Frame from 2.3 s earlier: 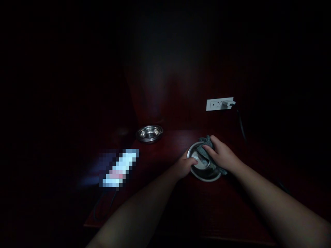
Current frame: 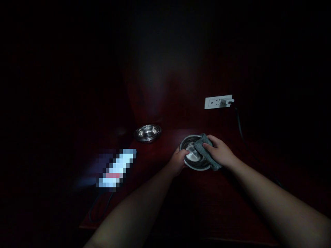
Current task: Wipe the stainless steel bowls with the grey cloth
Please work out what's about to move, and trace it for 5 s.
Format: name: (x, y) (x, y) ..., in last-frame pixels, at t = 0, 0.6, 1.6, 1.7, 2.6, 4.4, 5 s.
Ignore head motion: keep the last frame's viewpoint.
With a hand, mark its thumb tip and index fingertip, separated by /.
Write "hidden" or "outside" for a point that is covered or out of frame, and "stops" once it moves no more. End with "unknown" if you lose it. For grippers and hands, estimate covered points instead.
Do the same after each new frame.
left hand: (190, 152)/(190, 144) (192, 153)/(195, 146) (190, 158)/(194, 149) (190, 158)/(194, 148) (194, 161)/(193, 144) (191, 162)/(192, 147) unknown
right hand: (203, 144)/(201, 143) (202, 144)/(200, 143) (203, 143)/(204, 145) (203, 144)/(203, 145) (204, 143)/(207, 145) (204, 145)/(209, 144) (204, 144)/(206, 144)

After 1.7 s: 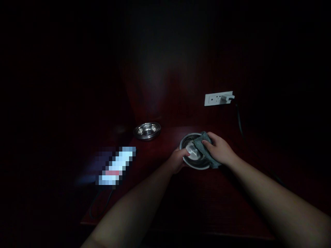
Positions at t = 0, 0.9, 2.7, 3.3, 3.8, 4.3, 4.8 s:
right hand: (202, 141)/(203, 142) (203, 140)/(206, 142) (203, 142)/(209, 141) (204, 141)/(205, 142) (204, 139)/(205, 141) (203, 138)/(207, 141) (204, 138)/(210, 141)

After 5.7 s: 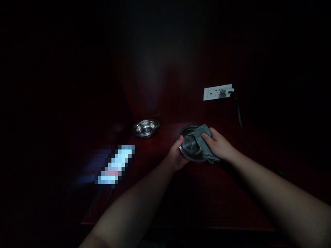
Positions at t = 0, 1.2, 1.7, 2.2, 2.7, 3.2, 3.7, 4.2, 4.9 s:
stainless steel bowl: (194, 143) (200, 150) (199, 142) (198, 141) (196, 143) (196, 144) (196, 144) (197, 144) (196, 142)
grey cloth: (204, 143) (204, 140) (208, 137) (208, 137) (205, 140) stops
left hand: (183, 134)/(197, 137) (186, 136)/(203, 138) (184, 135)/(195, 136) (183, 135)/(196, 137) (178, 133)/(197, 133) (178, 134)/(197, 133) (180, 134)/(197, 132) (181, 134)/(198, 135) (195, 149)/(194, 142)
right hand: (202, 134)/(204, 137) (200, 136)/(209, 136) (204, 130)/(213, 133) (204, 131)/(212, 133) (208, 129)/(211, 135) (208, 127)/(211, 135) (201, 134)/(208, 134) (202, 134)/(210, 135) (203, 133)/(211, 134)

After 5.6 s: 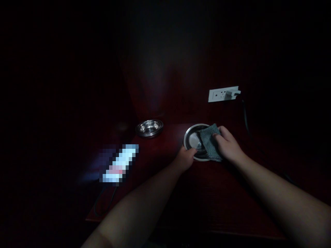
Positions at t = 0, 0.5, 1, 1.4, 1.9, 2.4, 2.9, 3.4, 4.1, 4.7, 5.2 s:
stainless steel bowl: (199, 142) (199, 142) (199, 142) (199, 142) (198, 141) (199, 142) (198, 142) (201, 145) (199, 145) (201, 149) (199, 144)
left hand: (197, 150)/(196, 144) (199, 152)/(196, 140) (201, 154)/(199, 139) (200, 154)/(197, 141) (199, 151)/(194, 139) (199, 152)/(194, 139) (198, 153)/(194, 140) (202, 151)/(198, 138) (196, 151)/(195, 138) (194, 143)/(198, 140) (199, 144)/(195, 134)
right hand: (213, 134)/(214, 136) (209, 134)/(213, 136) (209, 134)/(214, 137) (208, 134)/(214, 137) (209, 134)/(214, 136) (208, 135)/(214, 136) (208, 135)/(214, 136) (208, 135)/(213, 136) (206, 138)/(212, 138) stops

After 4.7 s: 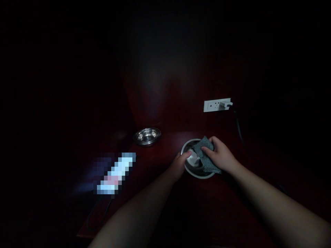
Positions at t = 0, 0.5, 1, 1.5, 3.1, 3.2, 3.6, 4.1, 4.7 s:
stainless steel bowl: (198, 158) (195, 153) (195, 153) (196, 153) hidden hidden (197, 156) (199, 160) (206, 175)
grey cloth: (205, 154) (205, 153) (204, 153) (205, 152) (208, 159) (208, 158) (205, 155) (207, 157) (210, 165)
left hand: (191, 152)/(195, 150) (195, 154)/(192, 143) (194, 152)/(192, 144) (196, 153)/(191, 141) unknown
right hand: (203, 147)/(208, 147) (201, 146)/(206, 146) (205, 144)/(208, 147) (203, 143)/(203, 146) (201, 150)/(207, 151) (201, 149)/(207, 150) (201, 144)/(206, 148) (202, 147)/(207, 149) (199, 157)/(206, 157)

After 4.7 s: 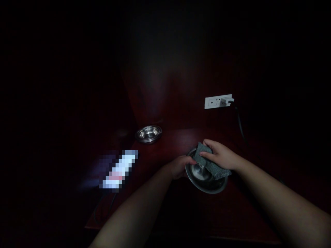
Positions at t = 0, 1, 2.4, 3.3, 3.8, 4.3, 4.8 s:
stainless steel bowl: (206, 170) (195, 152) (201, 160) (202, 161) (202, 161) (203, 162) (204, 163)
grey cloth: (210, 161) (206, 152) (206, 153) (209, 155) (209, 155) (210, 157) (209, 158)
left hand: (196, 162)/(203, 163) (188, 147)/(199, 147) (192, 150)/(202, 152) (193, 150)/(203, 153) (193, 151)/(203, 153) (194, 151)/(205, 155) (190, 146)/(206, 156)
right hand: (199, 153)/(206, 153) (201, 142)/(207, 145) (205, 139)/(207, 145) (202, 143)/(209, 146) (202, 145)/(209, 146) (200, 147)/(210, 147) (199, 150)/(209, 149)

